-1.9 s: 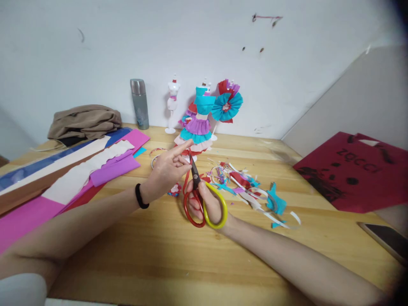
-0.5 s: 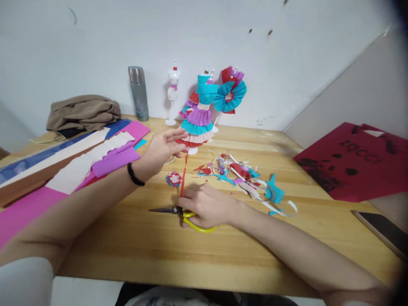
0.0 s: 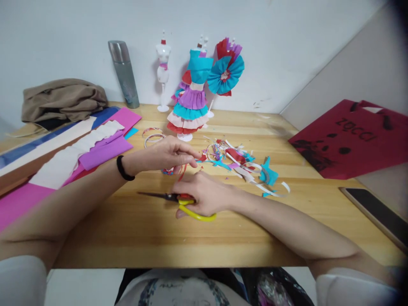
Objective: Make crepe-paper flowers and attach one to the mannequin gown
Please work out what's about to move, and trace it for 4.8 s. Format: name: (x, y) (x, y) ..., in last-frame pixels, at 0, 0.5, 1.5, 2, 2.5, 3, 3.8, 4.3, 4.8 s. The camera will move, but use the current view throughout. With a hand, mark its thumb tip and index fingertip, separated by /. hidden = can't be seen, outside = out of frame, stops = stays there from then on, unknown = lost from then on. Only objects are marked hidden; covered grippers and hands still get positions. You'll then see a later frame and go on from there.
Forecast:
scissors with red and yellow handles: (181, 201) (212, 153) (204, 154) (182, 195) stops
thin red crepe-paper strip: (184, 170) (185, 167) (169, 151) (163, 132) (168, 132) (173, 135) (179, 141) (188, 143) (194, 145)
left hand: (195, 162)/(199, 165) (200, 158)/(186, 177) (173, 140)/(170, 145) (161, 124)/(166, 119) (162, 122)/(168, 122) (164, 123)/(169, 124) (177, 138)/(179, 143) (186, 146)/(184, 157) (190, 144)/(186, 154)
right hand: (174, 210)/(177, 202) (212, 142)/(197, 151) (195, 149)/(192, 157) (187, 202)/(180, 196) (181, 161)/(179, 150) (174, 153)/(174, 153) (177, 148)/(184, 152) (193, 140)/(194, 143) (197, 146)/(198, 154)

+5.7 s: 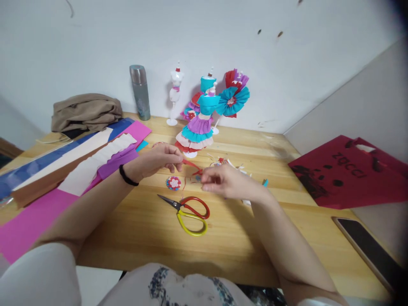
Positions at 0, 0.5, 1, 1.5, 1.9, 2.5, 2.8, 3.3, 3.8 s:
scissors with red and yellow handles: (185, 211) (179, 209) (196, 188) (220, 160) (214, 164) stops
thin red crepe-paper strip: (191, 165) (178, 146) (185, 129) (205, 124) (205, 126) (208, 128) (210, 129) stops
left hand: (187, 162)/(180, 164) (171, 140)/(167, 146) (187, 121)/(181, 126) (204, 111)/(202, 119) (204, 109)/(203, 118) (204, 116)/(205, 122) (203, 118)/(208, 122) (202, 119)/(214, 124) (205, 120)/(212, 126)
right hand: (200, 190)/(206, 192) (189, 213)/(180, 207) unknown

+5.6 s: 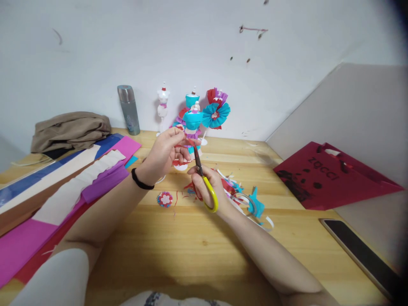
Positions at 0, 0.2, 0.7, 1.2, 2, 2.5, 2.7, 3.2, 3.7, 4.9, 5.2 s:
left hand: (190, 132)/(183, 139) (187, 131)/(182, 138) (193, 134)/(185, 140) (196, 138)/(188, 145) (196, 139)/(187, 144) (196, 138)/(187, 144) (195, 138)/(188, 145) (194, 139)/(189, 145) (189, 139)/(186, 143) (190, 144)/(189, 141) (191, 142)/(189, 142)
right hand: (189, 175)/(187, 176) (188, 177)/(186, 177) (192, 175)/(185, 174) (198, 172)/(188, 176) (200, 169)/(191, 179) (200, 169)/(190, 178) (197, 171)/(190, 177) (191, 173)/(194, 177) (191, 169)/(196, 172) (191, 172)/(190, 175) (192, 172)/(190, 177)

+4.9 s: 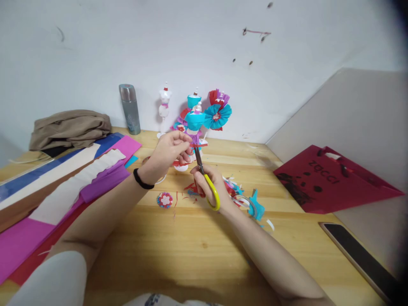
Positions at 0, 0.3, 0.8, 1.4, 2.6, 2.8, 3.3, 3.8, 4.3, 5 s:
scissors with red and yellow handles: (203, 175) (203, 175) (203, 175) (203, 176) (205, 177) (203, 178) (203, 178) (202, 177) (203, 177) (202, 186)
thin red crepe-paper strip: (197, 145) (197, 146) (196, 147) (196, 146) (190, 149) (190, 151) (190, 152) (189, 151) (188, 149) (171, 130)
left hand: (192, 144)/(191, 142) (193, 142)/(191, 143) (189, 142)/(191, 140) (195, 147)/(194, 137) (189, 149)/(200, 128) (185, 150)/(200, 127) (185, 152)/(199, 128) (187, 152)/(197, 124) (190, 152)/(197, 125) (178, 137)/(183, 117)
right hand: (192, 173)/(191, 177) (193, 173)/(191, 178) (192, 174)/(191, 178) (193, 174)/(190, 178) (193, 178)/(191, 173) (191, 178)/(190, 173) (192, 178)/(191, 178) (189, 177)/(194, 181) (189, 177)/(196, 183) (187, 195)/(198, 193)

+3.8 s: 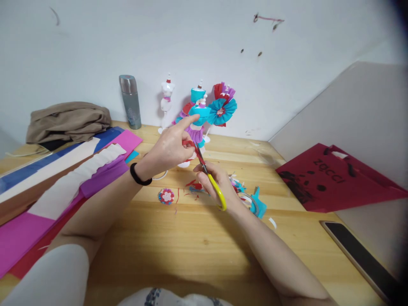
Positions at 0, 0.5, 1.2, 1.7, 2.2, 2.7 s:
scissors with red and yellow handles: (207, 174) (207, 174) (205, 183) (191, 229) (197, 232) (197, 232)
thin red crepe-paper strip: (193, 146) (192, 145) (174, 124) (183, 133) (192, 169) (193, 176)
left hand: (191, 148)/(202, 118) (194, 148)/(202, 120) (182, 132)/(187, 111) (192, 138)/(194, 130) (201, 165)/(204, 170) unknown
right hand: (193, 174)/(197, 177) (193, 173)/(199, 179) (190, 192)/(201, 190) (199, 237)/(189, 228) (197, 181)/(194, 183) (182, 184)/(183, 178)

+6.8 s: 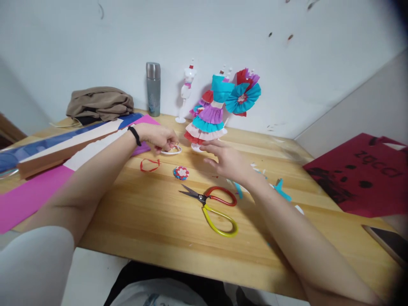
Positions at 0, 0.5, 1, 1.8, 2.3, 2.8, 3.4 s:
thin white tape roll: (171, 150) (169, 145) (197, 147) (210, 138) (216, 138) stops
left hand: (170, 152)/(167, 148) (169, 146)/(166, 139) (189, 147)/(185, 146) (198, 144)/(193, 143) (202, 148)/(205, 138) (203, 147)/(211, 148) (207, 146)/(203, 152)
right hand: (205, 160)/(196, 150) (204, 166)/(201, 167) (205, 152)/(199, 151) (216, 142)/(211, 143) (226, 138)/(220, 140) (228, 137)/(222, 139) (223, 140)/(221, 136)

